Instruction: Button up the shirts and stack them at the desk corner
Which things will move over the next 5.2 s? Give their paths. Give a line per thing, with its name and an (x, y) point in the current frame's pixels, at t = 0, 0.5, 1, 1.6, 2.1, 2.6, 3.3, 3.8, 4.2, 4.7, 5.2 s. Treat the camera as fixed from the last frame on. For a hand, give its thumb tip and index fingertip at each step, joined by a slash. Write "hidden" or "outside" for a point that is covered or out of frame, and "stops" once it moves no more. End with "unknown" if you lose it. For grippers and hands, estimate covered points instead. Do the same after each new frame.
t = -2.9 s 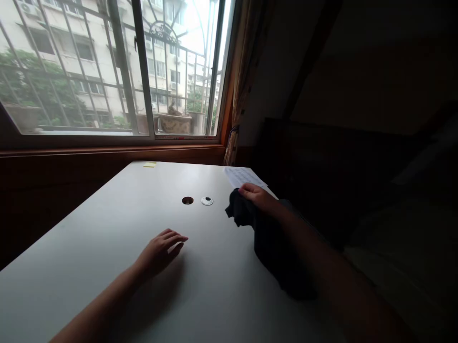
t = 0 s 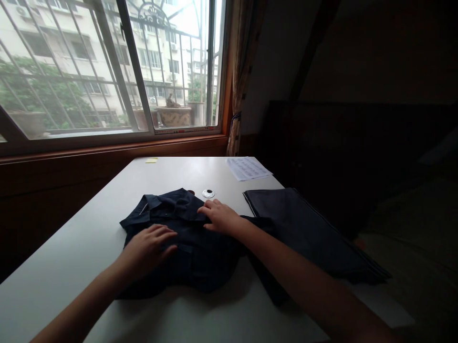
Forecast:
navy button-up shirt: (192, 248) (195, 239) (188, 264) (181, 262) (189, 268) (190, 266) stops
left hand: (171, 249)/(178, 237) (160, 271)/(166, 277) (127, 257)/(120, 268) (175, 214)/(174, 215) (190, 230)/(187, 230) (190, 228)/(189, 228) (191, 229)/(191, 232) (190, 231)/(188, 233) (189, 227)/(188, 228) (187, 226)/(188, 226) (187, 228)/(189, 222)
right hand: (207, 227)/(199, 214) (219, 207)/(221, 206) (253, 195)/(255, 199) (197, 235)/(197, 229) (197, 235)/(195, 227) (197, 226)/(197, 227) (195, 226)/(194, 227) (193, 227)/(192, 226) (195, 227)/(192, 220) (195, 228)/(194, 225) (200, 223)/(194, 221)

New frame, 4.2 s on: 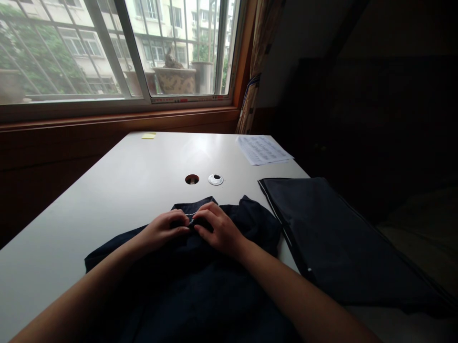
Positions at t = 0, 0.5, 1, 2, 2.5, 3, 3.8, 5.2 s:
left hand: (189, 229)/(189, 228) (188, 227)/(189, 225) (187, 230)/(190, 219) (189, 237)/(194, 220) (187, 227)/(180, 222) (186, 223)/(182, 220) (185, 223)/(183, 222) (188, 223)/(192, 220)
right hand: (198, 228)/(194, 220) (198, 230)/(197, 227) (205, 222)/(197, 220) (204, 222)/(196, 220) (204, 223)/(196, 221) (205, 221)/(195, 220) (205, 221)/(196, 222) (220, 206)/(215, 203)

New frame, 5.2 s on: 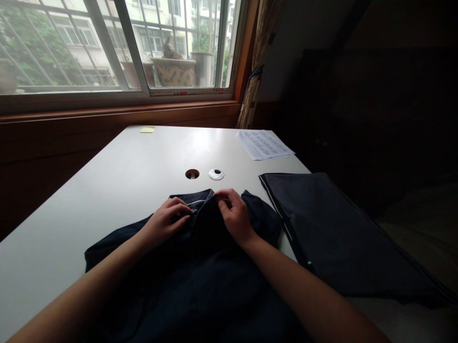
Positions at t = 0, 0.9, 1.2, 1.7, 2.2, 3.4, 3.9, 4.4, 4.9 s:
left hand: (189, 217)/(193, 214) (187, 217)/(190, 215) (186, 216)/(189, 214) (181, 216)/(186, 211) (187, 224)/(189, 224) (191, 227)/(190, 231) (190, 236)/(186, 234) (191, 234)/(188, 232) (191, 232)/(189, 230)
right hand: (221, 200)/(216, 196) (212, 221)/(193, 211) (206, 216)/(196, 216) (212, 209)/(204, 213) (212, 207)/(205, 207) (195, 235)/(196, 230) stops

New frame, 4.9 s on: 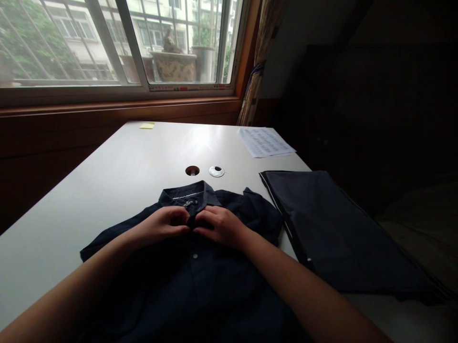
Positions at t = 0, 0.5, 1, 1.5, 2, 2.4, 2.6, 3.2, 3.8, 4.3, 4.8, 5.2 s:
left hand: (190, 229)/(189, 226) (190, 224)/(189, 221) (192, 223)/(188, 222) (190, 223)/(191, 225) (188, 225)/(189, 228) (188, 225)/(189, 228) (190, 227)/(194, 219) (190, 226)/(195, 208) (188, 224)/(194, 211) (190, 224)/(193, 225) stops
right hand: (196, 231)/(195, 223) (198, 227)/(196, 223) (199, 226)/(199, 226) (200, 227)/(200, 227) (199, 228)/(199, 223) (200, 228)/(199, 223) (201, 227)/(200, 222) (202, 221)/(198, 205) (204, 223)/(200, 219) (205, 232)/(205, 229) (204, 227)/(203, 223) (204, 228)/(203, 224)

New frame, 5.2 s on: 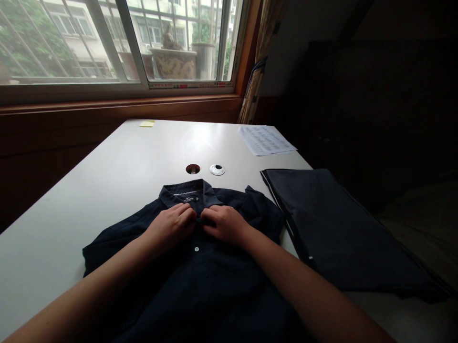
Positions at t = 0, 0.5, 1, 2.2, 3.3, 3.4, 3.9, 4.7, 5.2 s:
right hand: (205, 226)/(204, 222) (205, 228)/(205, 224) (206, 221)/(206, 217) (201, 222)/(203, 215) (200, 222)/(202, 217) (201, 222)/(201, 218) (202, 224)/(203, 221) (198, 223)/(197, 216) (198, 222)/(195, 215)

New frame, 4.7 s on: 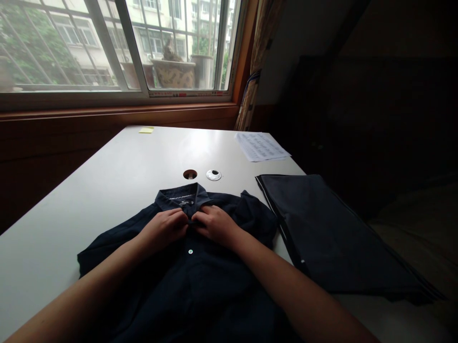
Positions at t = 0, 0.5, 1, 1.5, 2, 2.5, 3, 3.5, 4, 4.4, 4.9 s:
navy button-up shirt: (188, 269) (189, 269) (189, 269) (187, 270) (187, 272) (187, 273) (183, 277) stops
left hand: (184, 224)/(183, 227) (186, 223)/(183, 225) (187, 223)/(188, 226) (181, 221)/(188, 217) (182, 220)/(183, 214) (191, 246)/(189, 243) (196, 240)/(192, 240) (192, 242)/(190, 242) (193, 246)/(189, 242) (193, 241)/(186, 239) (193, 240)/(190, 240)
right hand: (194, 227)/(193, 221) (193, 227)/(191, 220) (197, 221)/(196, 219) (221, 211)/(214, 218) (192, 242)/(187, 240) (195, 231)/(196, 229) (205, 217)/(199, 218) (194, 249)/(198, 243) (196, 247)/(197, 242) (197, 245)/(199, 243) (198, 243)/(200, 242)

